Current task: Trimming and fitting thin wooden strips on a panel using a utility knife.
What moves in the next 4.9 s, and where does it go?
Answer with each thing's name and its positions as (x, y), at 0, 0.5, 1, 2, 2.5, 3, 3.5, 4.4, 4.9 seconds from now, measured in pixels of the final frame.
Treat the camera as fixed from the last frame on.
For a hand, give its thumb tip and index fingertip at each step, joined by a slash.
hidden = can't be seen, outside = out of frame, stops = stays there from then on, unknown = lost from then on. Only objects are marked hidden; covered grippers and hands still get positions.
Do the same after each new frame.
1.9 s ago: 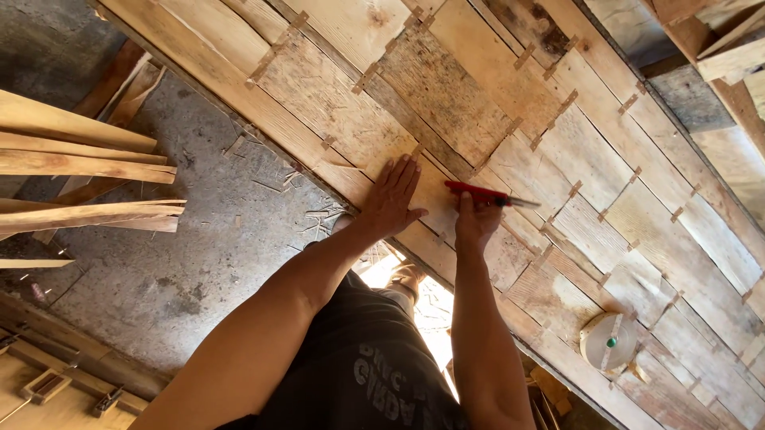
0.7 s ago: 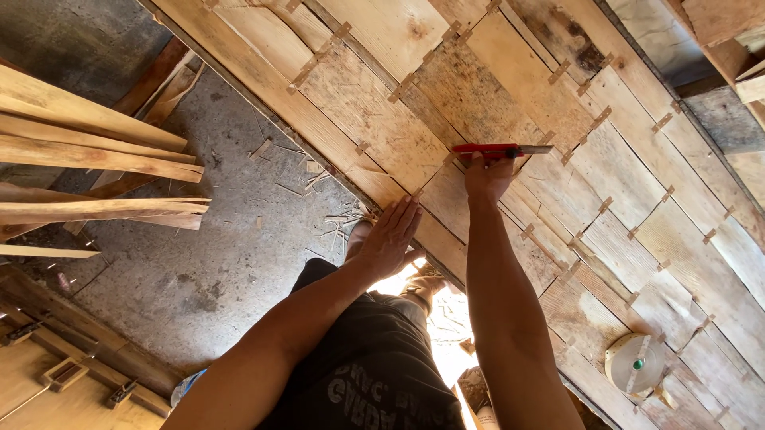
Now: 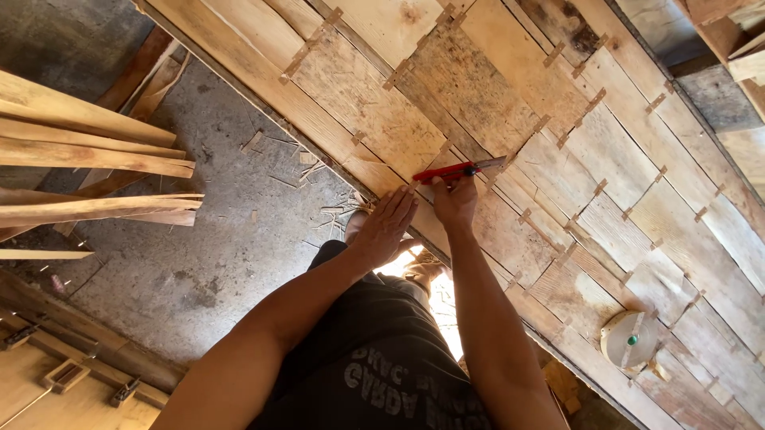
red utility knife: (458, 170) (445, 179) (528, 208) (504, 221) (541, 243) (520, 238) (539, 221) (415, 112) (395, 102)
thin wood sliver: (366, 160) (366, 160) (366, 160) (366, 160) (366, 160) (366, 160) (380, 151) hidden hidden
left hand: (421, 244)/(414, 198) (410, 246)/(407, 203) (407, 255)/(404, 211) (430, 290)/(453, 252) (432, 296)/(456, 255) (435, 256)/(429, 212) (392, 172)/(391, 173) (267, 81)/(225, 46) (250, 71)/(221, 32)
right hand: (435, 177)/(445, 168) (424, 190)/(434, 185) (501, 202)/(516, 200) (480, 228)/(495, 224) (524, 241)/(537, 239) (500, 240)/(513, 231) (517, 225)/(529, 217) (396, 128)/(407, 122) (377, 117)/(385, 109)

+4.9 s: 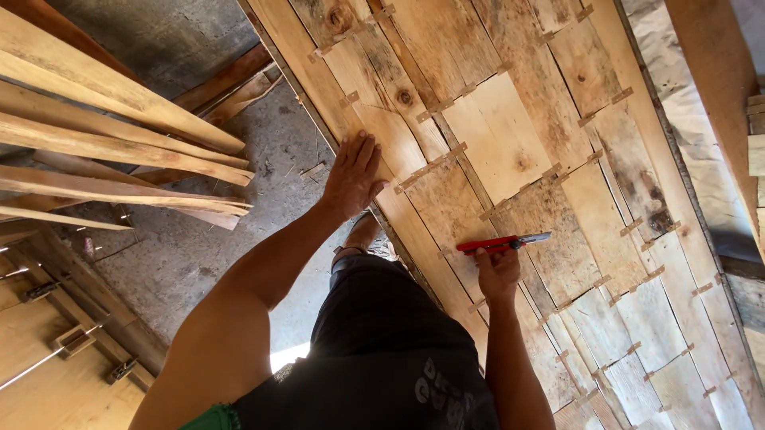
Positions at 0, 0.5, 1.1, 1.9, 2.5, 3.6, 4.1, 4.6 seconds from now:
red utility knife: (502, 242) (498, 244) (491, 246) (488, 245) (481, 243) (485, 244) (488, 242) (492, 247)
left hand: (389, 184)/(377, 145) (407, 167)/(414, 131) (426, 194)/(435, 158) (471, 232)/(492, 204) (494, 214)/(514, 192) (528, 199)/(554, 174) (536, 205)/(558, 177) (537, 211)/(562, 180)
right hand: (480, 248)/(489, 244) (476, 248)/(484, 244) (471, 250)/(480, 245) (468, 251)/(481, 245) (463, 249)/(473, 244) (470, 249)/(476, 245) (471, 249)/(480, 244) (477, 250)/(485, 246)

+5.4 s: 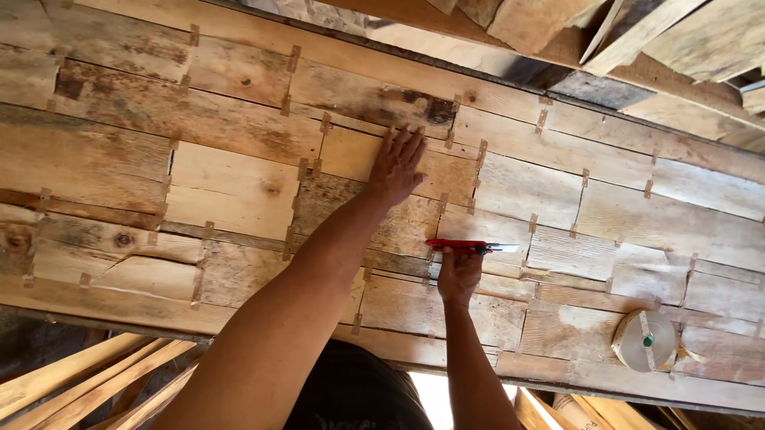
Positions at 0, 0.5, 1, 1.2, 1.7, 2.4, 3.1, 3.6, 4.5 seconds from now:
red utility knife: (470, 246) (469, 244) (468, 243) (470, 244) (471, 242) (518, 178) (513, 192) (487, 192) (321, 174)
left hand: (427, 176)/(425, 137) (434, 166)/(427, 125) (441, 171)/(427, 126) (450, 162)/(431, 118) (470, 152)/(458, 112) (450, 236)/(452, 197) (444, 248)/(444, 206) (425, 247)/(427, 208) (213, 170)/(169, 132)
right hand: (448, 247)/(461, 241) (449, 246)/(458, 241) (447, 246)/(456, 241) (450, 247)/(457, 242) (452, 245)/(458, 241) (494, 181)/(516, 172) (487, 197)/(502, 191) (462, 198)/(477, 190) (301, 187)/(310, 177)

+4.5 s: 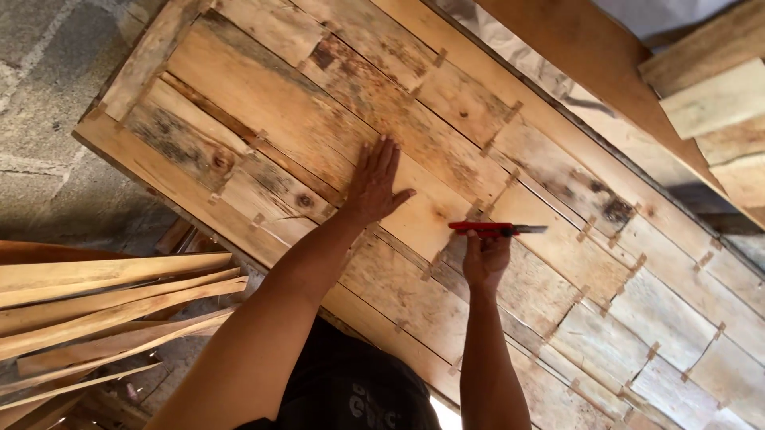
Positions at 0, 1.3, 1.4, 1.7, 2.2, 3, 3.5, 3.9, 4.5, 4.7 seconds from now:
red utility knife: (496, 228) (465, 183) (464, 183) (462, 188) (467, 187) (471, 187) (472, 190) (473, 186) stops
left hand: (414, 189)/(393, 144) (304, 75)/(258, 59) (317, 83)/(272, 57) (341, 85)/(313, 39) (349, 47)/(322, 1) (366, 9)/outside (378, 5)/outside (426, 57)/(429, 22) (463, 84)/(452, 37) (480, 113)/(491, 76)
right hand: (471, 231)/(483, 226) (440, 190)/(464, 182) (441, 190)/(463, 182) (437, 192)/(471, 179) (443, 192)/(478, 181) (448, 190)/(471, 183) (449, 192)/(471, 188) (450, 190)/(471, 186) (454, 185)/(468, 185) (454, 183)/(467, 184)

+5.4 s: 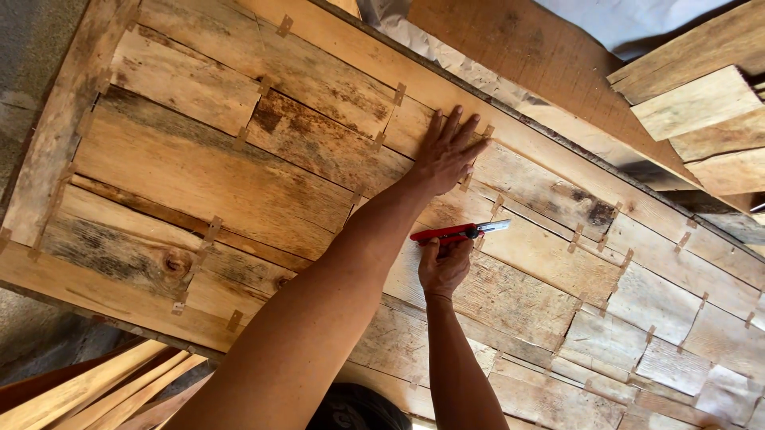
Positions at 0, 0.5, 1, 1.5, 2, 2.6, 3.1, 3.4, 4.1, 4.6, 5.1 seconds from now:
red utility knife: (460, 232) (457, 232) (458, 239) (445, 238) (537, 199) (505, 165) (481, 221) (462, 218) (348, 343) (334, 347) (338, 351)
left hand: (473, 169)/(487, 134) (447, 210)/(464, 185) (394, 260)/(392, 220) (309, 337)/(276, 308) (377, 362)/(346, 327) (381, 358)/(347, 323) (380, 360)/(346, 325) (380, 361)/(347, 326) (352, 340)/(362, 334) (339, 345)/(348, 347) (344, 348)/(351, 351)
right hand: (435, 238)/(453, 231) (433, 238)/(446, 239) (437, 243)/(445, 244) (439, 242)/(444, 238) (514, 213)/(523, 210) (498, 183)/(506, 185) (480, 234)/(483, 233) (470, 231)/(478, 229) (373, 382)/(371, 352) (467, 307)/(471, 308) (545, 318)/(540, 315)

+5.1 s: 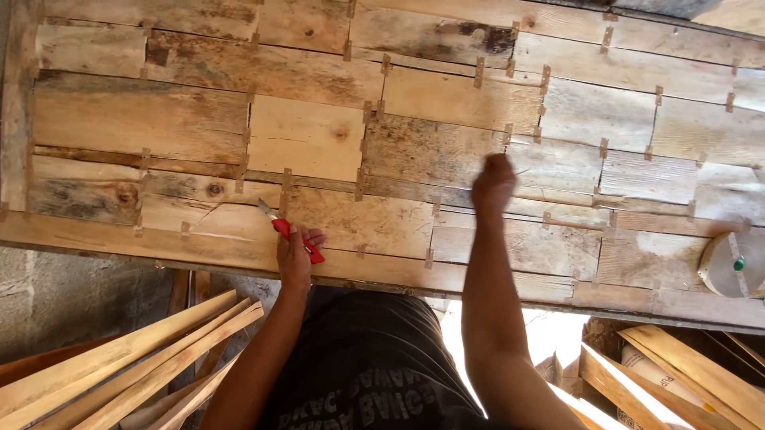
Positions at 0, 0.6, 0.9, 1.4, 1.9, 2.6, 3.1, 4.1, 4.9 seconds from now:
right hand: (490, 166)/(484, 164) (521, 173)/(534, 166) (493, 169)/(489, 159) (542, 95)/(538, 94) (544, 55)/(549, 56) (514, 64)/(538, 41) (431, 93)/(452, 49) (403, 100)/(408, 53) (381, 84)/(401, 50)

